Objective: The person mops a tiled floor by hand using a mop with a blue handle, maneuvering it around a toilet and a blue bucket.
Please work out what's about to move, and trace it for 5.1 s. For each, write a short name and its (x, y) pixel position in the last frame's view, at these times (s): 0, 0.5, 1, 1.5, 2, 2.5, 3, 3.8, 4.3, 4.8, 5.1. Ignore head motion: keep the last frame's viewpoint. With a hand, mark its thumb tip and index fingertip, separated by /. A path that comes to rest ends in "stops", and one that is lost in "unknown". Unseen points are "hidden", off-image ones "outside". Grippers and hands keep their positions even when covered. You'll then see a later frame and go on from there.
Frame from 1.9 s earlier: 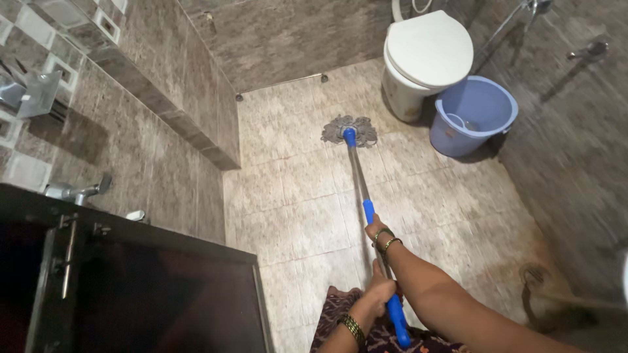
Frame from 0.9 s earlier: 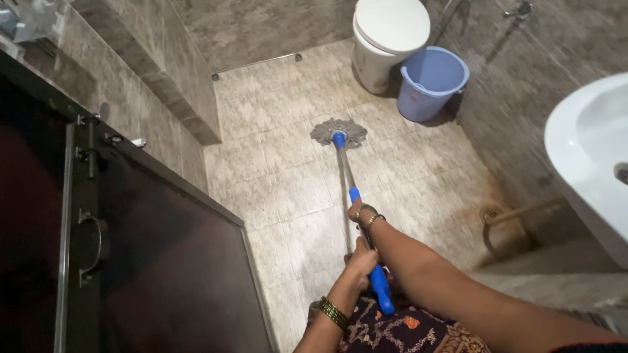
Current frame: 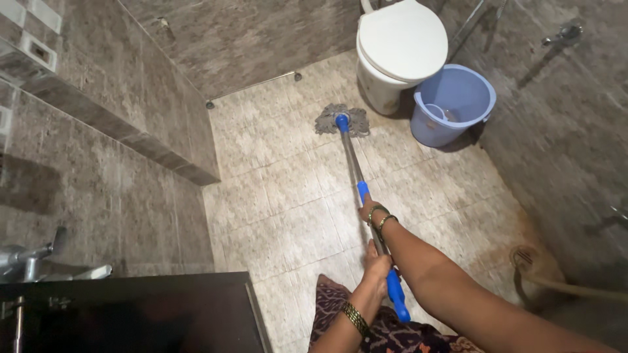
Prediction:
mop with blue and steel handle: (363, 188) (362, 207) (363, 247) (367, 236) (358, 190) (358, 198) (357, 234) (352, 205) (341, 144) (341, 148) (340, 186)
left hand: (394, 258)/(372, 239) (391, 288)/(371, 264) (394, 334)/(372, 304) (400, 321)/(378, 291) (389, 266)/(369, 245) (388, 276)/(368, 254) (386, 318)/(369, 293) (381, 280)/(364, 259) (370, 202)/(354, 189) (366, 208)/(355, 194) (369, 252)/(357, 237)
right hand: (359, 209)/(368, 190) (359, 229)/(367, 208) (362, 269)/(368, 247) (367, 262)/(372, 235) (361, 216)/(365, 194) (360, 223)/(363, 206) (353, 253)/(360, 238) (354, 233)/(356, 205) (347, 170)/(346, 154) (346, 175)/(346, 155) (345, 214)/(345, 190)

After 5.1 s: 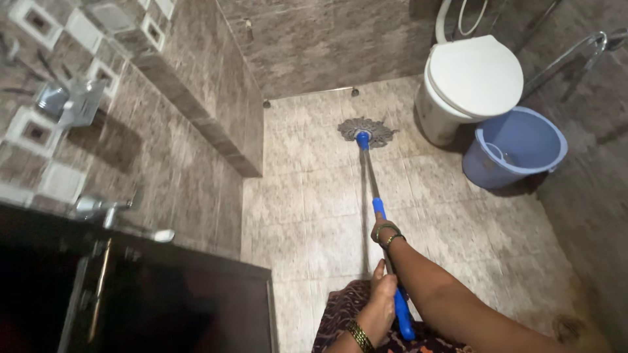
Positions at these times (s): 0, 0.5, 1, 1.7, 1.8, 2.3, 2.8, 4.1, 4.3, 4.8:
mop with blue and steel handle: (378, 205) (373, 236) (375, 204) (373, 158) (373, 159) (363, 195) (350, 223) (340, 151) (338, 156) (331, 197)
left hand: (396, 278)/(385, 259) (397, 316)/(386, 292) (398, 279)/(386, 257) (395, 216)/(380, 204) (396, 220)/(380, 208) (386, 266)/(375, 249) (378, 282)/(379, 279) (371, 199)/(354, 194) (368, 209)/(355, 202) (360, 255)/(352, 246)
right hand: (378, 233)/(382, 210) (372, 263)/(374, 244) (374, 232)/(379, 207) (373, 185)/(376, 165) (374, 187)/(376, 168) (365, 223)/(366, 199) (356, 250)/(355, 226) (347, 180)/(347, 159) (345, 185)/(344, 163) (338, 228)/(337, 203)

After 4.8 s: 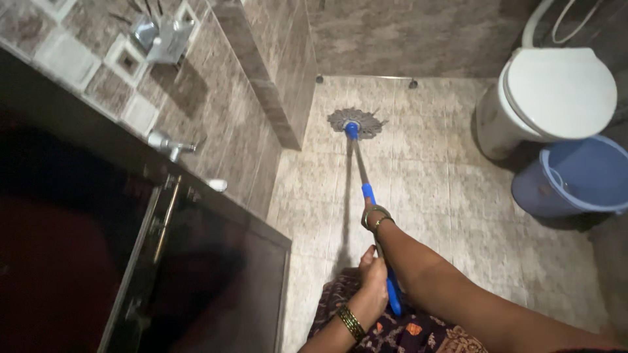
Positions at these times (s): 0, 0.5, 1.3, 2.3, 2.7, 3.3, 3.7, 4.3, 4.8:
mop with blue and steel handle: (367, 190) (357, 207) (357, 141) (355, 188) (355, 211) (361, 185) (364, 145) (355, 151) (353, 196)
left hand: (387, 255)/(379, 244) (376, 267)/(375, 259) (381, 194)/(368, 188) (374, 253)/(363, 241) (372, 278)/(374, 267) (383, 251)/(370, 237) (390, 197)/(374, 190) (375, 207)/(364, 200) (373, 253)/(371, 246)
right hand: (366, 222)/(370, 197) (359, 239)/(360, 210) (368, 176)/(370, 177) (357, 221)/(356, 212) (357, 240)/(358, 221) (363, 217)/(366, 191) (367, 178)/(369, 155) (356, 179)/(357, 158) (351, 224)/(354, 199)

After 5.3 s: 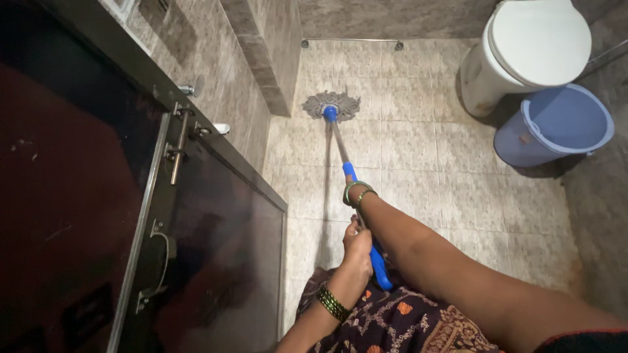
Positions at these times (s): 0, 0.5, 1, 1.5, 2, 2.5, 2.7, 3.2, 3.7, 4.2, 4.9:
mop with blue and steel handle: (348, 170) (353, 145) (359, 99) (360, 103) (366, 144) (367, 169) (368, 168) (374, 131) (384, 101) (384, 119) (391, 178)
left hand: (373, 226)/(364, 215) (378, 203)/(367, 190) (387, 145)/(370, 141) (390, 153)/(374, 149) (384, 207)/(376, 190) (382, 233)/(381, 220) (380, 231)/(376, 215) (385, 195)/(375, 179) (403, 154)/(388, 146) (395, 182)/(384, 168) (401, 243)/(391, 223)
right hand: (348, 198)/(350, 178) (356, 178)/(359, 155) (364, 134)/(364, 111) (365, 137)/(363, 114) (362, 180)/(368, 154) (359, 200)/(370, 178) (360, 198)/(370, 177) (372, 161)/(379, 143) (384, 133)/(388, 113) (378, 151)/(387, 128) (378, 203)/(392, 183)

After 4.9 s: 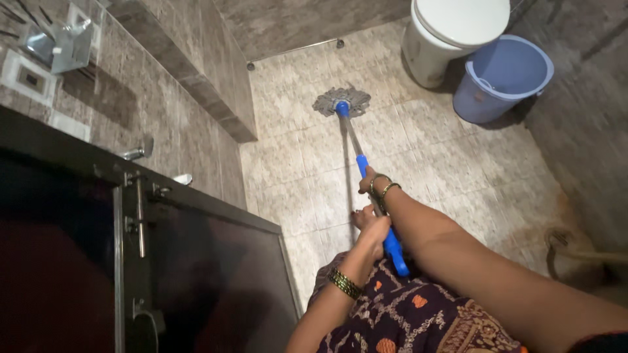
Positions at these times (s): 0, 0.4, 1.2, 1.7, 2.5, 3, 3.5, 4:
mop with blue and steel handle: (362, 163) (365, 155) (367, 101) (368, 107) (379, 151) (379, 132) (381, 89) (378, 90)
left hand: (388, 220)/(373, 205) (390, 211)/(380, 198) (392, 156)/(377, 144) (395, 167)/(377, 150) (402, 213)/(387, 195) (399, 197)/(382, 173) (403, 143)/(388, 126) (396, 148)/(378, 135)
right hand: (358, 190)/(366, 168) (363, 185)/(372, 160) (367, 133)/(375, 109) (366, 138)/(375, 113) (372, 180)/(385, 162) (376, 162)/(388, 143) (380, 121)/(391, 100) (374, 119)/(386, 98)

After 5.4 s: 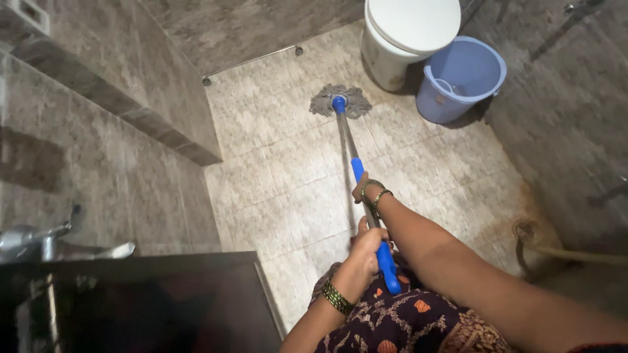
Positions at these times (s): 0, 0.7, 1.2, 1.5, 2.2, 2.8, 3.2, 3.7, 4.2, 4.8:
mop with blue and steel handle: (357, 167) (354, 134) (354, 158) (360, 197) (368, 219) (373, 190) (375, 203) (391, 270) (392, 301) (395, 221)
left hand: (387, 236)/(367, 214) (381, 199)/(363, 187) (384, 229)/(364, 212) (387, 277)/(368, 256) (403, 307)/(379, 278) (413, 267)/(394, 247) (415, 284)/(398, 264) outside/(407, 336) outside (432, 309)/(402, 274)
right hand: (355, 202)/(363, 176) (355, 166)/(363, 142) (355, 190)/(365, 163) (356, 231)/(371, 200) (364, 255)/(373, 223) (375, 219)/(384, 193) (376, 237)/(385, 207) (382, 300)/(394, 274) (383, 318)/(399, 293) (386, 246)/(399, 227)

